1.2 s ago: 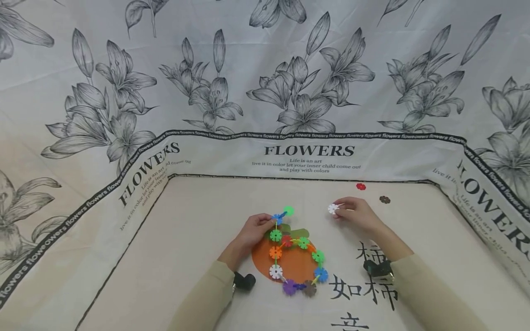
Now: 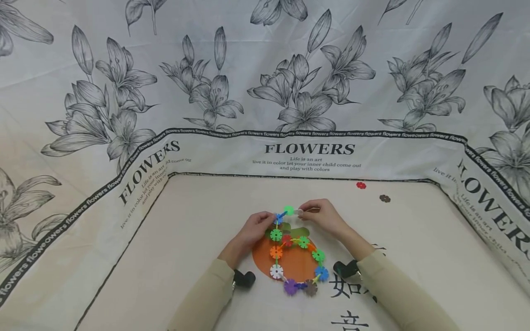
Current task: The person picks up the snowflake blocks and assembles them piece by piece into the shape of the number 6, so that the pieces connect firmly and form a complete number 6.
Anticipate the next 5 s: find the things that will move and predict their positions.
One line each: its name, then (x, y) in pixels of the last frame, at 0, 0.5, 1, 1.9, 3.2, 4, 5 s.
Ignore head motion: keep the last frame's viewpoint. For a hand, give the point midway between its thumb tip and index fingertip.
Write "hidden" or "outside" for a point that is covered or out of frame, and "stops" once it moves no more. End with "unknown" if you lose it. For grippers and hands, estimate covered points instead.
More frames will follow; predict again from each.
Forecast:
red snowflake block: (361, 185) (361, 185) (361, 185) (361, 185) (352, 194) (330, 210) (306, 217)
left hand: (285, 217) (288, 213) (297, 215) (296, 214) stops
right hand: (306, 211) (304, 214) (306, 217) (363, 185) (360, 195) (338, 209) (317, 217)

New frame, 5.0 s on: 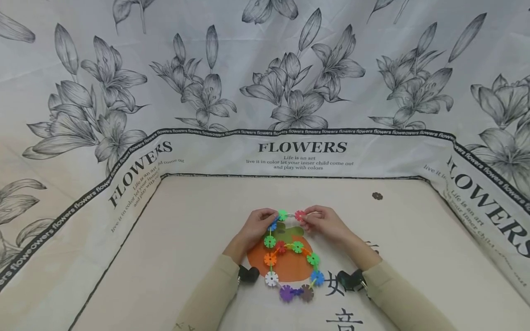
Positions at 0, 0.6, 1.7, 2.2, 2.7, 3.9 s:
dark brown snowflake block: (378, 196) (378, 196) (377, 195) (376, 195) (364, 202) (309, 212)
right hand: (311, 216) (304, 218) (388, 193) (386, 197) (371, 201) (319, 215)

